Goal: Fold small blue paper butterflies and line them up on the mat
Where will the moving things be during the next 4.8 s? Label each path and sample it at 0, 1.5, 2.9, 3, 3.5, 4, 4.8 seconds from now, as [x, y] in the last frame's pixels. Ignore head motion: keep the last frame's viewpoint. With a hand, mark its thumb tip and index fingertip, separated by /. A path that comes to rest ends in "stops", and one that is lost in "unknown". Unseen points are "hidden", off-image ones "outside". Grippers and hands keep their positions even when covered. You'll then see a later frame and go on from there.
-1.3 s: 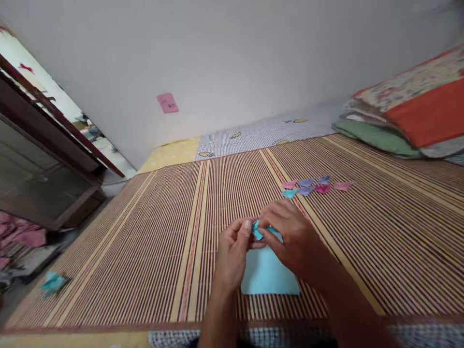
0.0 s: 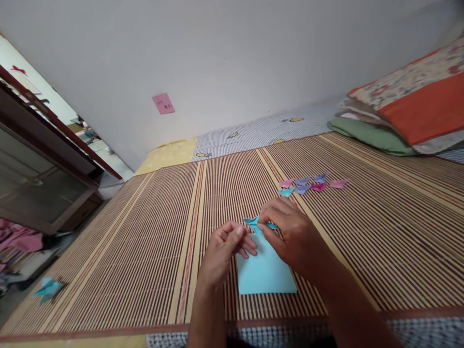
small blue paper butterfly: [257, 225] [257, 235] [253, 236] [253, 236] [251, 232] [254, 228] [252, 226]
left hand: [243, 225]/[248, 234] [252, 226]/[252, 220] [256, 226]/[253, 223] [255, 226]/[253, 223] [249, 224]/[250, 221] [250, 224]/[250, 221] [249, 224]/[247, 216]
right hand: [263, 220]/[264, 231] [259, 225]/[259, 236] [255, 229]/[252, 234] [255, 228]/[253, 235] [257, 224]/[255, 232] [260, 227]/[256, 225] [263, 219]/[261, 221]

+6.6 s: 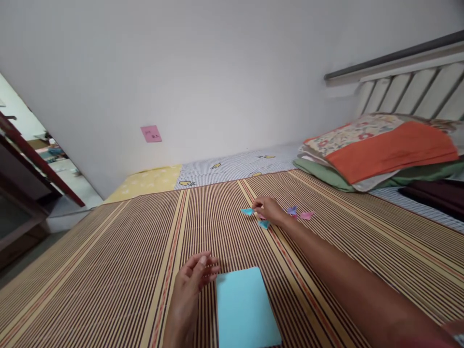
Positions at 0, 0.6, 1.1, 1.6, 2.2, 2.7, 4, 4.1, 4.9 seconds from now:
small blue paper butterfly: [248, 212] [250, 217] hidden hidden [250, 216] hidden [253, 220] stops
blue paper sheet: [246, 307] [246, 307] [246, 307] [246, 307] [246, 307] [246, 307] [246, 307] [246, 307] [242, 319]
left hand: [206, 254]/[210, 254] [206, 254]/[210, 253] [207, 254]/[211, 254] [207, 254]/[212, 255] [208, 255]/[213, 254] [210, 255]/[213, 255] [192, 340]/[195, 332] outside outside

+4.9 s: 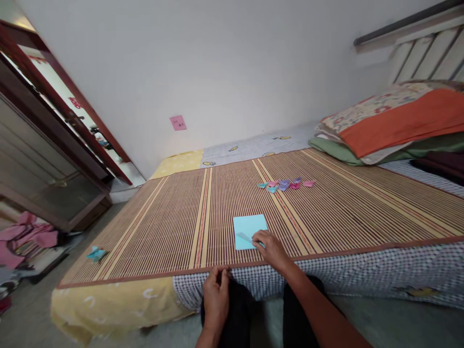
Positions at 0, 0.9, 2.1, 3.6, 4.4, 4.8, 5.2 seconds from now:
blue paper sheet: [250, 234] [247, 242] [294, 311] [303, 313] [315, 316] [319, 314] [319, 315]
left hand: [227, 269]/[230, 271] [240, 240]/[251, 238] [242, 298]/[240, 311] [252, 237]/[248, 230] [248, 237]/[251, 243] stops
right hand: [255, 242]/[254, 245] [263, 251]/[258, 254] [299, 294]/[286, 290] [307, 294]/[290, 281] [315, 297]/[299, 287] [317, 297]/[302, 285] [318, 296]/[303, 287]

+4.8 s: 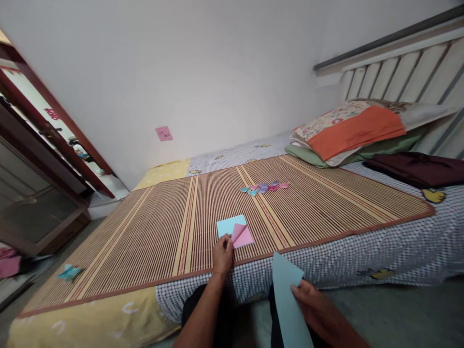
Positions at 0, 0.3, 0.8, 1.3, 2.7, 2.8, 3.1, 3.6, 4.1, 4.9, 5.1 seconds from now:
blue paper sheet: [290, 302] [290, 301] [291, 301] [248, 240] [221, 203] [222, 203] [223, 204] [224, 200] [223, 196] [224, 195] [220, 199]
left hand: [231, 239]/[234, 243] [233, 241]/[234, 244] [233, 243]/[235, 245] [227, 233]/[232, 237] [212, 201]/[216, 206] [212, 200]/[216, 205] [212, 201]/[217, 204] [213, 203]/[214, 211] [211, 201]/[213, 205] [211, 199]/[205, 196] [212, 198]/[211, 197]
right hand: [289, 286]/[278, 278] [289, 285]/[278, 280] [292, 285]/[280, 281] [256, 230]/[255, 231] [243, 188]/[241, 195] [238, 188]/[237, 198] [234, 197]/[237, 201] [236, 195]/[238, 198] [237, 193]/[239, 198] [233, 195]/[233, 200] [229, 198]/[228, 200]

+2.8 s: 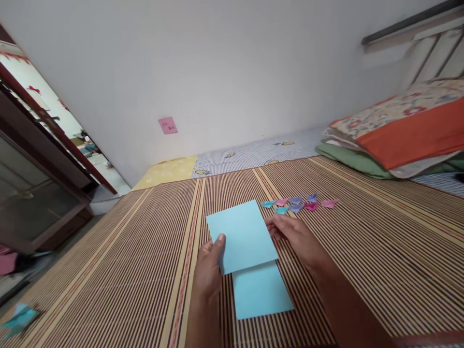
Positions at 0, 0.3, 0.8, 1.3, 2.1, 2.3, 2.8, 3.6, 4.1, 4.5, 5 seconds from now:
blue paper sheet: [242, 236] [245, 238] [245, 232] [246, 227] [248, 225] [242, 232] [246, 231] [248, 233] stops
left hand: [227, 234]/[232, 237] [227, 234]/[233, 234] [228, 236]/[230, 249] [226, 234]/[228, 239] [226, 233]/[215, 222] [229, 233]/[226, 226] [233, 236]/[229, 225] [237, 234]/[237, 225] [239, 236]/[239, 226] stops
right hand: [272, 216]/[267, 230] [265, 230]/[269, 235] [267, 226]/[269, 229] [270, 225]/[272, 232] [263, 228]/[262, 233] [258, 234]/[254, 234] [265, 224]/[268, 235] [265, 224]/[271, 235] [270, 221]/[277, 225] stops

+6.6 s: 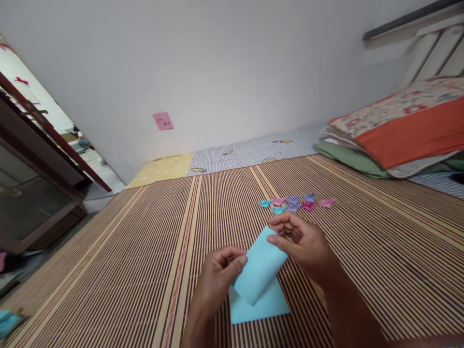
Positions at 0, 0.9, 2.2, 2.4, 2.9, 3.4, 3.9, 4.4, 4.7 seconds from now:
blue paper sheet: [260, 265] [251, 259] [247, 257] [250, 259] [235, 249] [236, 253] [250, 251] [257, 231] [257, 232]
left hand: [249, 257]/[251, 261] [243, 245]/[244, 252] [239, 241]/[238, 253] [243, 244]/[239, 257] [227, 238]/[226, 248] [229, 239]/[226, 251] [245, 248]/[242, 258] [243, 243]/[240, 253] [237, 240]/[237, 254]
right hand: [268, 235]/[270, 225] [257, 233]/[260, 241] [251, 231]/[261, 245] [255, 228]/[262, 242] [240, 246]/[253, 258] [241, 267]/[246, 271] [251, 233]/[248, 233] [266, 217]/[262, 218] [266, 217]/[263, 216]

